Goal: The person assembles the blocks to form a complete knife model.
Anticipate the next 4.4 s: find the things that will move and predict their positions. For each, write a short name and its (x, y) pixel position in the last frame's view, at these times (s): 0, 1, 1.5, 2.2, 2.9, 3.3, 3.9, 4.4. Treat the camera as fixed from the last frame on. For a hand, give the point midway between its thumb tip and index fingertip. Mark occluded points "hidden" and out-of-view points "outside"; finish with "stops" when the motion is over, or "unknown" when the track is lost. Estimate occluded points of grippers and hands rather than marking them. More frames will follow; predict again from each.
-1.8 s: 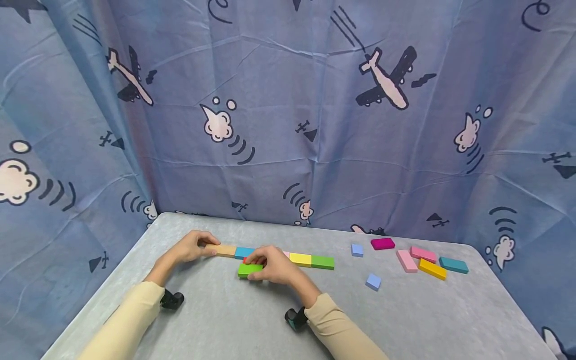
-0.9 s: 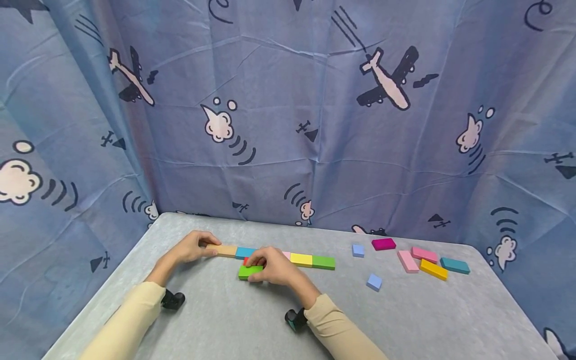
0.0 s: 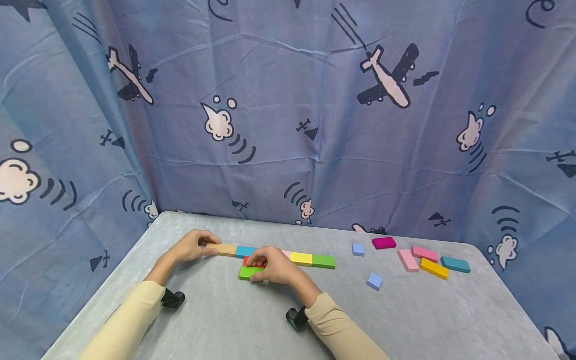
right hand: (258, 273) (316, 259) (376, 261) (416, 257) (414, 259) (413, 260) (416, 254) (412, 255)

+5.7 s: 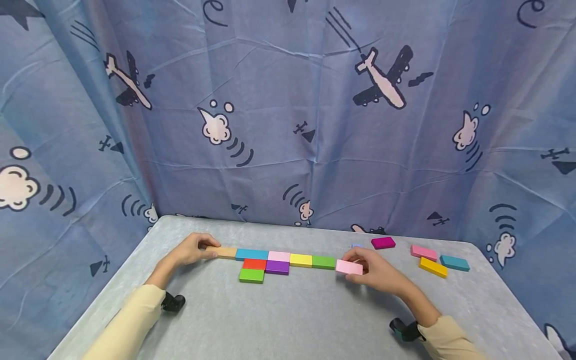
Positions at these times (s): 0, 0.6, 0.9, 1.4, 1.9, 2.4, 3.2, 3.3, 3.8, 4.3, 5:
light pink rectangular block: (349, 267) (320, 266) (309, 267) (292, 271) (279, 275) stops
right hand: (353, 269) (326, 268) (315, 269) (299, 274) (286, 277) (283, 278) (286, 278) stops

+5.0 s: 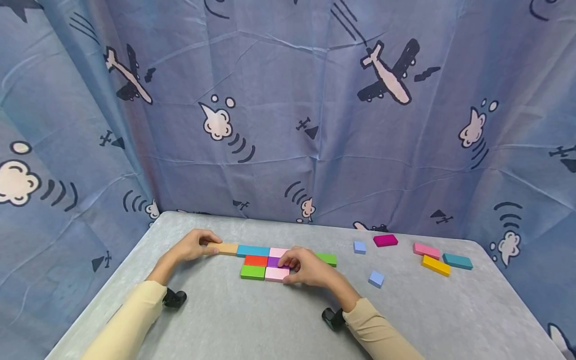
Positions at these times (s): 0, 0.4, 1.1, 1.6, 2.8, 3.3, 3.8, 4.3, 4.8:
magenta rectangular block: (385, 240) (385, 240) (385, 240) (385, 240) (384, 241) (383, 242) (380, 252) (356, 260) (315, 267)
right hand: (290, 274) (295, 272) (361, 264) (394, 257) (387, 242) (389, 243) (385, 252) (363, 259) (321, 267)

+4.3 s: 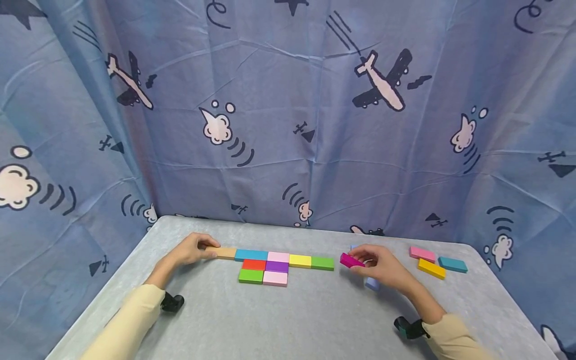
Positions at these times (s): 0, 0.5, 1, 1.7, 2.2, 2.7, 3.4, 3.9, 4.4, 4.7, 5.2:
magenta rectangular block: (353, 262) (313, 269) (283, 277) (254, 282) (249, 285) stops
right hand: (360, 262) (319, 269) (287, 277) (260, 284) (256, 286) (255, 287) (255, 287) (254, 287) (270, 277) (302, 274) (359, 274)

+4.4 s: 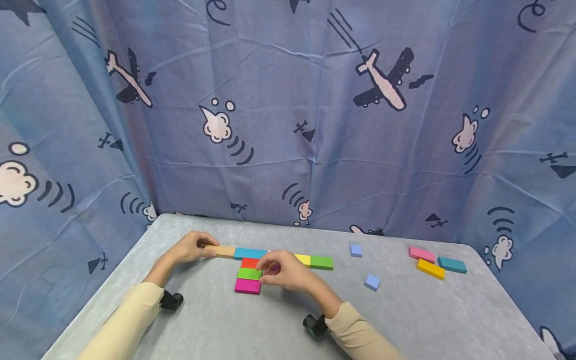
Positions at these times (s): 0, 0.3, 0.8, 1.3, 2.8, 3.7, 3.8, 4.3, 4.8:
golden yellow rectangular block: (431, 269) (431, 269) (431, 269) hidden (431, 267) (402, 266) (395, 265) (360, 272) (325, 283)
right hand: (269, 277) (301, 273) (358, 274) (417, 260) (435, 268) (405, 264) (399, 264) (366, 270) (332, 282)

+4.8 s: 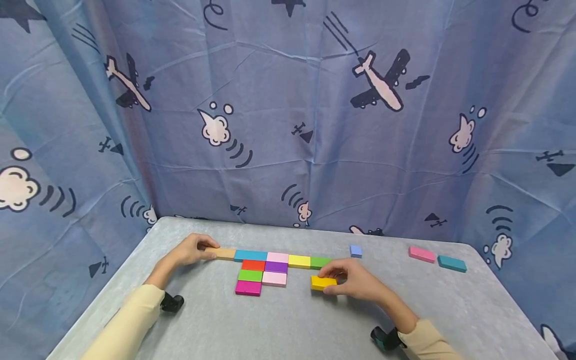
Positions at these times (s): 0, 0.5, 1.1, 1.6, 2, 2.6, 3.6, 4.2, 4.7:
golden yellow rectangular block: (324, 284) (304, 285) (282, 287) (273, 288) stops
right hand: (331, 282) (310, 285) (289, 288) (280, 289) (280, 290) (288, 289) (341, 276) (407, 266) (431, 255)

